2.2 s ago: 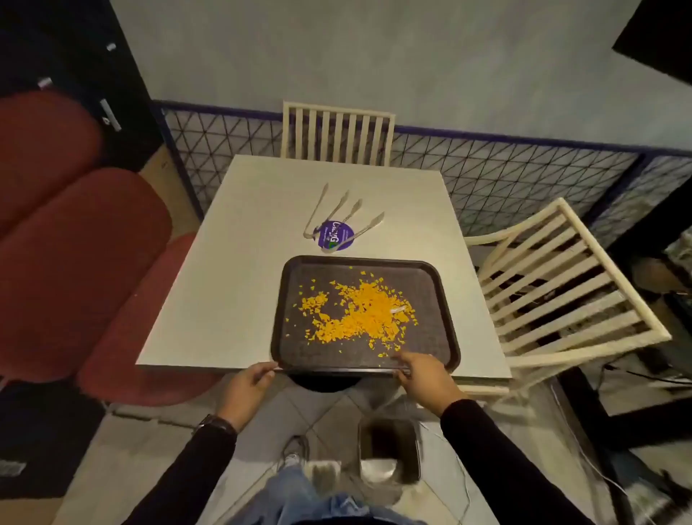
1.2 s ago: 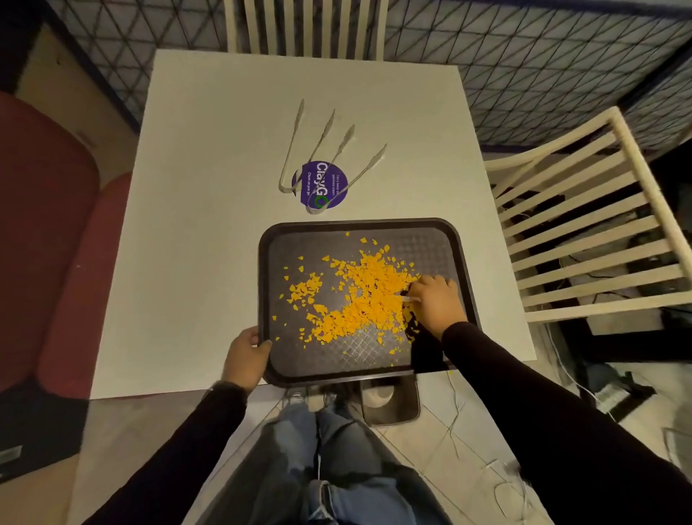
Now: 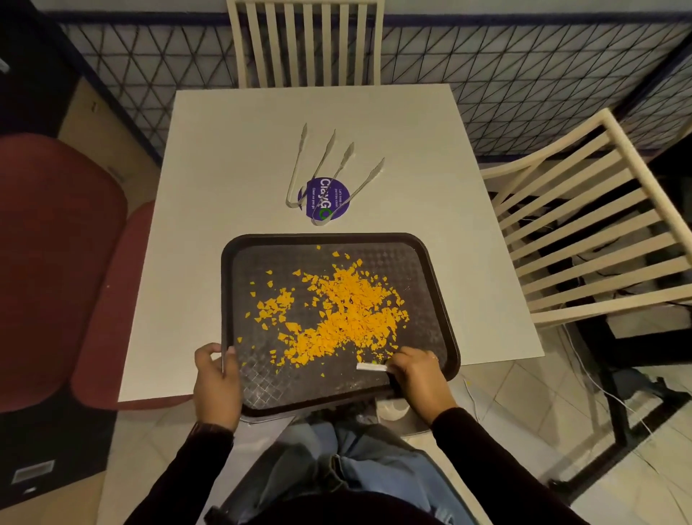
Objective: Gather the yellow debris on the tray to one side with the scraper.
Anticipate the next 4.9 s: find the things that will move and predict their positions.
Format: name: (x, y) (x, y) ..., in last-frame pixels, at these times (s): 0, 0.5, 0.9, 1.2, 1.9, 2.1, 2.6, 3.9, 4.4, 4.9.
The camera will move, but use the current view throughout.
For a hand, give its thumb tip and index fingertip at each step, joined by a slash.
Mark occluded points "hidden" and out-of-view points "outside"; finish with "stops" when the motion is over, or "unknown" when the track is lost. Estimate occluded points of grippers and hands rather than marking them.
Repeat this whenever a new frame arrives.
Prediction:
small white scraper clip: (372, 367) (365, 387) (390, 344) (412, 329) (402, 327) (415, 314) (368, 382) (325, 388) (380, 326) (339, 367)
left hand: (230, 347)/(224, 348) (231, 352)/(224, 351) (231, 358)/(224, 356) (232, 359)/(224, 357) (234, 362)/(222, 350) stops
right hand: (393, 367)/(390, 375) (386, 386)/(382, 391) (401, 361)/(399, 365) (420, 342)/(418, 345) (412, 345)/(409, 350) (421, 330)/(419, 333) (390, 388)/(387, 389) (347, 390)/(345, 396) (394, 340)/(392, 344) (360, 377)/(359, 383)

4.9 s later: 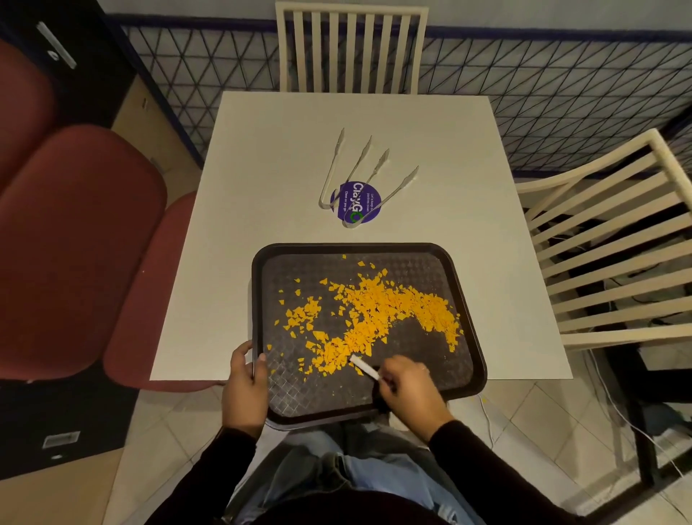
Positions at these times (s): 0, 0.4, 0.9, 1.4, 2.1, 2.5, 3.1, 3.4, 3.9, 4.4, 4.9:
small white scraper clip: (365, 367) (371, 355) (417, 319) (379, 339) (390, 331) (331, 388) (360, 332) (353, 407) (301, 358) (296, 394) (284, 323)
left hand: (262, 354)/(253, 342) (263, 356)/(252, 343) (265, 359)/(254, 346) (264, 360)/(255, 347) (263, 359)/(254, 347) (263, 358)/(253, 345) (263, 362)/(255, 348) (263, 360)/(254, 347) (252, 352)/(255, 332) stops
right hand: (383, 380)/(382, 385) (384, 370)/(381, 373) (424, 336)/(422, 337) (392, 354)/(389, 358) (403, 349)/(401, 353) (351, 391)/(345, 394) (378, 345)/(374, 348) (376, 399)/(364, 402) (323, 364)/(319, 369) (323, 392)/(311, 392) (297, 334)/(291, 327)

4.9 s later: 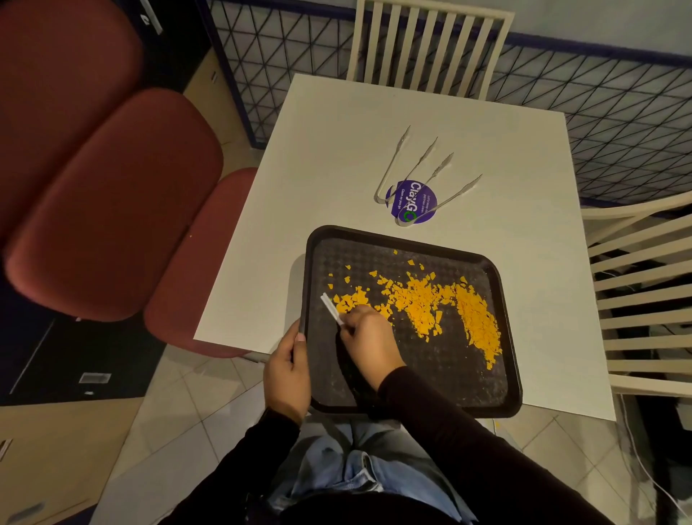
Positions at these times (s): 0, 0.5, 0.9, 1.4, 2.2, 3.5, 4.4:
small white scraper clip: (332, 308) (356, 328) (397, 337) (435, 317) (457, 325) (454, 300) (405, 286)
yellow debris crumbs: (431, 307) (436, 308) (437, 309) (448, 306) (450, 303) (456, 291) (468, 303)
left hand: (299, 334)/(307, 314) (301, 335)/(304, 317) (300, 337)/(302, 320) (300, 339)/(301, 322) (300, 344)/(300, 326) (303, 348)/(300, 329) (302, 343)/(302, 322)
right hand: (344, 321)/(337, 313) (371, 344)/(363, 337) (411, 358)/(405, 354) (444, 335)/(440, 331) (472, 342)/(463, 337) (460, 316)/(457, 314) (413, 302)/(410, 295)

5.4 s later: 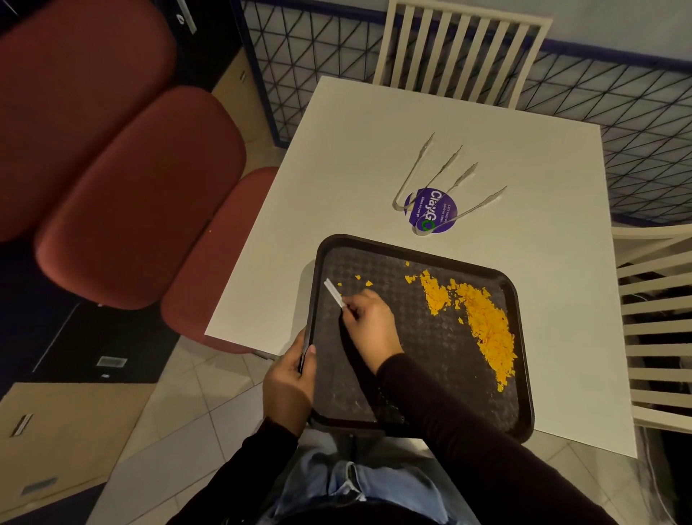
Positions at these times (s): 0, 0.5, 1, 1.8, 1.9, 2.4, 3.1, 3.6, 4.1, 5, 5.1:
small white scraper clip: (335, 293) (406, 273) (449, 285) (431, 318) (448, 315) (398, 304) (460, 287) (439, 283) (474, 291) (490, 373) (490, 362)
yellow debris crumbs: (481, 322) (487, 325) (492, 325) (486, 324) (487, 323) (492, 325) (501, 328) (499, 327) (508, 323) (497, 328) (496, 324)
right hand: (347, 309)/(342, 302) (409, 288)/(408, 283) (448, 302)/(446, 301) (439, 335)/(434, 331) (454, 332)/(450, 329) (407, 322)/(402, 314) (460, 304)/(458, 297) (443, 297)/(441, 283) (479, 307)/(475, 301) (509, 386)/(497, 382) (506, 372)/(495, 370)

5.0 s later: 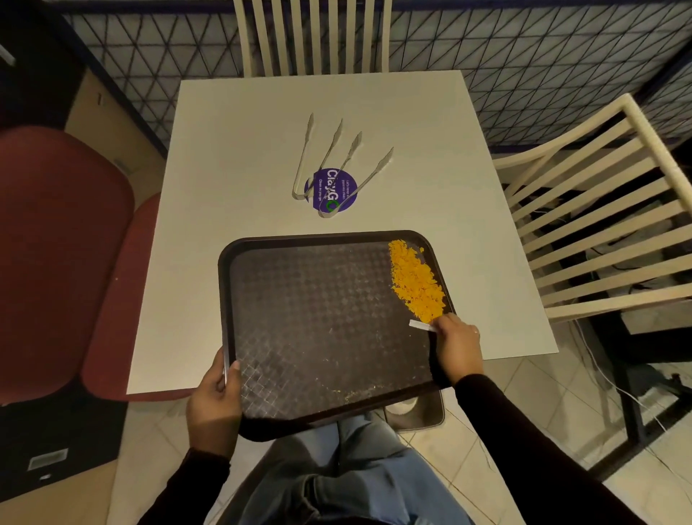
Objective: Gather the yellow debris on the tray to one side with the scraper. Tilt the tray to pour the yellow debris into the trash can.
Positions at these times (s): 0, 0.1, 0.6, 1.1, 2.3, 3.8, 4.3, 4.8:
dark brown plastic tray: (336, 328) (337, 328) (332, 333) (357, 372) outside (458, 502) (458, 492) (451, 481)
small white scraper clip: (423, 326) (420, 316) (421, 307) (445, 322) (480, 441) (444, 425) (435, 420) hidden
yellow debris crumbs: (417, 283) (415, 279) (411, 278) (422, 291) (445, 432) (434, 423) (432, 417) (426, 418)
left hand: (238, 365)/(227, 346) (236, 368)/(224, 350) (243, 373)/(237, 353) (304, 430)/(304, 431) outside outside outside outside
right hand: (441, 332)/(431, 332) (435, 320)/(426, 321) (414, 326)/(411, 329) (417, 390)/(423, 404) outside (510, 504)/(502, 499) (507, 489)/(501, 482) (494, 474)/(502, 454)

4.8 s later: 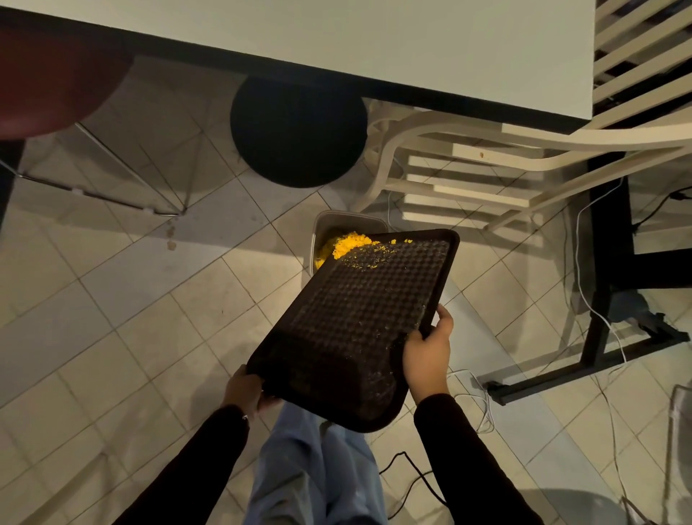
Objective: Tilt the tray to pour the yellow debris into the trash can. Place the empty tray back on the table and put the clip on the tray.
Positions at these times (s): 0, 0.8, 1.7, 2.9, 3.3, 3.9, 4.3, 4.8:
dark brown plastic tray: (355, 325) (354, 314) (356, 301) (368, 362) outside outside outside outside
yellow debris crumbs: (347, 247) (334, 252) (319, 260) stops
left hand: (264, 386)/(269, 370) (273, 374)/(280, 364) (284, 366)/(291, 357) (226, 439)/(237, 411) unknown
right hand: (413, 320)/(434, 302) (410, 307)/(420, 283) (418, 292)/(415, 272) (467, 351)/(468, 321) outside (336, 304)/(323, 188) (92, 179)/(161, 139) (88, 87)/(90, 65)

